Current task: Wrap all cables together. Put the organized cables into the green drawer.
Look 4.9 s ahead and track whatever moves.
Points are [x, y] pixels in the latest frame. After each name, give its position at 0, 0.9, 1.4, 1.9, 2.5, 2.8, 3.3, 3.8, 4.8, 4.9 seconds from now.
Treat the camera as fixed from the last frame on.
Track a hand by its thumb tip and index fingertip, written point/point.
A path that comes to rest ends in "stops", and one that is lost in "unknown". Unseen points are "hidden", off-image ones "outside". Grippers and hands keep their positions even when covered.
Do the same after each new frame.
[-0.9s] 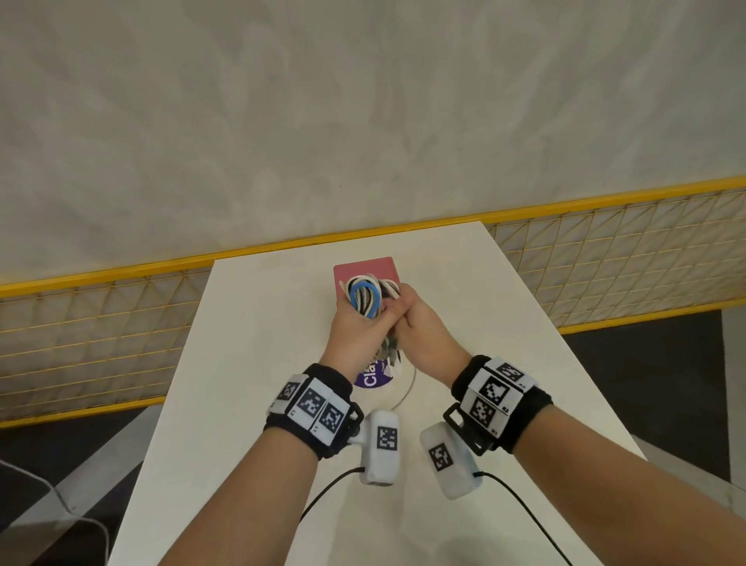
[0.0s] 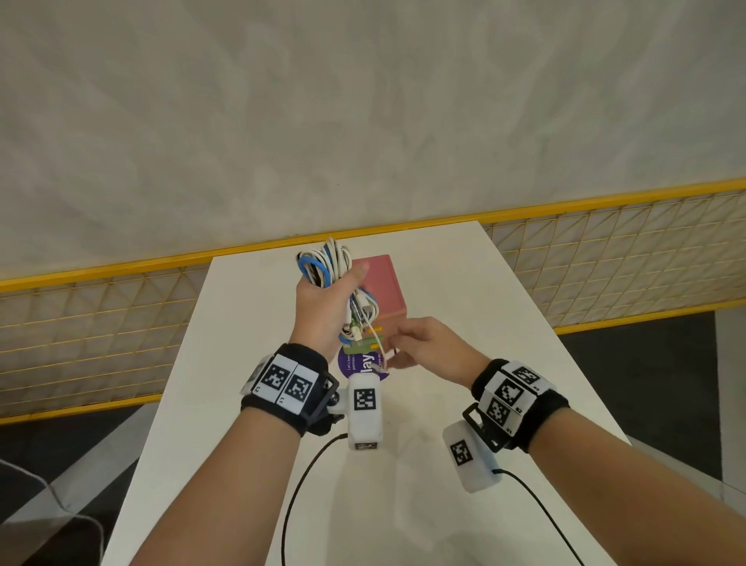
bundle of white, blue and black cables: [337, 284] [344, 296] [328, 301] [355, 324] [356, 324] [362, 320] [380, 342] stops
green plastic drawer: [365, 344] [365, 344] [365, 344] [383, 337] [374, 356] [380, 368] [379, 359] stops
left hand: [366, 267]/[354, 267] [372, 280]/[354, 278] [343, 312]/[329, 300] [356, 337]/[349, 305] [349, 343]/[349, 303] [370, 333]/[354, 311] [380, 361]/[380, 362] [387, 362]/[384, 360] [379, 352]/[365, 348] [387, 361]/[361, 346]
right hand: [389, 339]/[375, 346] [379, 309]/[371, 303] [421, 327]/[411, 313] [382, 346]/[393, 337] [404, 356]/[412, 316] [413, 377]/[410, 323] [402, 375]/[389, 337] [395, 378]/[385, 336] [407, 377]/[391, 337] [404, 377]/[391, 340]

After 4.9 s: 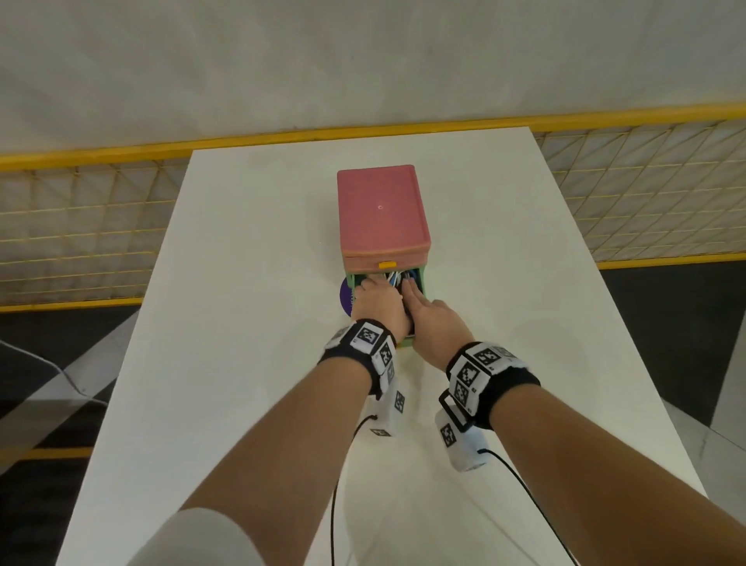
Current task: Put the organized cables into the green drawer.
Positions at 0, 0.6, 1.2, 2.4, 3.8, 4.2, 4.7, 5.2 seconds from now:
green plastic drawer: [388, 301] [388, 301] [388, 301] [388, 301] [382, 302] [388, 290] [396, 280] [394, 284]
left hand: [397, 301]/[367, 281] [402, 313]/[373, 278] [396, 314]/[388, 277] [386, 326]/[379, 289] [351, 261]/[369, 220] stops
right hand: [417, 324]/[405, 278] [417, 325]/[401, 280] [414, 329]/[396, 305] [403, 334]/[394, 313] [402, 325]/[391, 313] [393, 301]/[378, 284] [397, 318]/[378, 285] [386, 294]/[435, 256]

